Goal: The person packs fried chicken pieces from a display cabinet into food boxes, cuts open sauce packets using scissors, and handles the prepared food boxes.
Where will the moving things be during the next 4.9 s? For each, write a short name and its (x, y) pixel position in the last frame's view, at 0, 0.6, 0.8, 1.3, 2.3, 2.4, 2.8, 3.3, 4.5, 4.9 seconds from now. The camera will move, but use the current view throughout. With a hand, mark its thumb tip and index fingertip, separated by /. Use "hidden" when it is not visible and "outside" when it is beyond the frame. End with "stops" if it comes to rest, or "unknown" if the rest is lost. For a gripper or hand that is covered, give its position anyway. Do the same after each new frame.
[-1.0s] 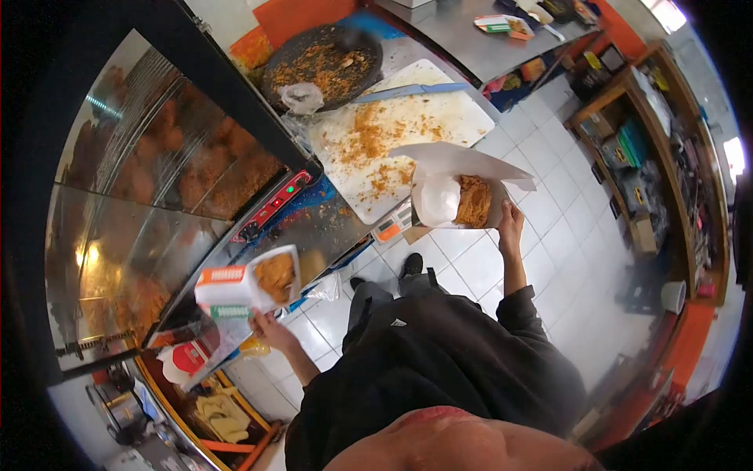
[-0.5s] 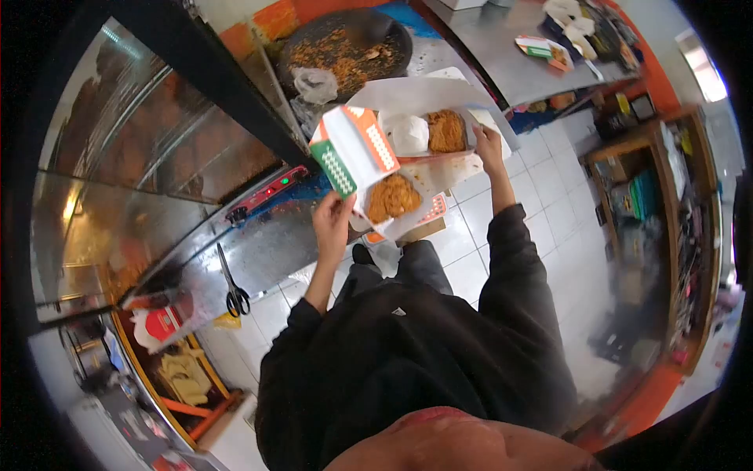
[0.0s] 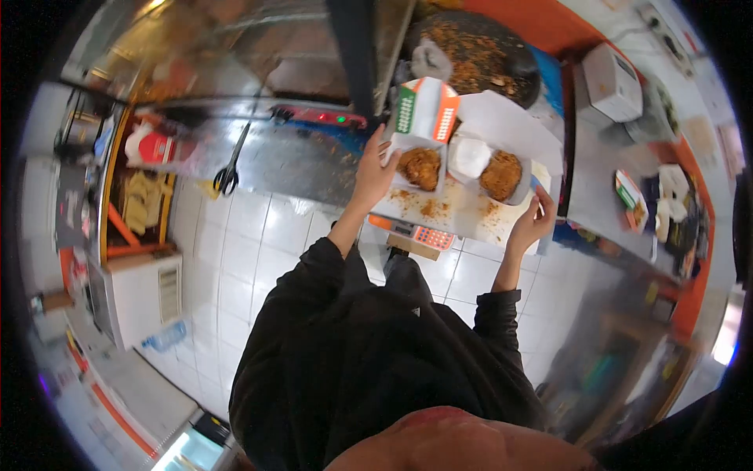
small orange, green and white box of fried chicken: (422, 139) (411, 152) (411, 152) (411, 152) (411, 152) (411, 152) hidden hidden hidden hidden
large white box of chicken and wrapped rice: (492, 158) (473, 172) (473, 172) (473, 172) (473, 172) (473, 172) hidden hidden hidden hidden
left hand: (397, 151)/(387, 133) (256, 339)/(251, 332) (226, 368)/(221, 363) (202, 375)/(199, 371) (162, 384)/(163, 381) (163, 387)/(163, 384) (183, 417)/(184, 416) (162, 404)/(164, 403) (97, 337)/(99, 337) (93, 321)/(94, 321)
right hand: (537, 197)/(539, 189) (302, 270)/(296, 261) (349, 271)/(351, 264) (247, 278)/(247, 276) (218, 381)/(222, 381) (190, 366)/(194, 364) (116, 328)/(120, 324) (125, 339)/(124, 336) (100, 310)/(101, 309) (82, 277)/(84, 276)

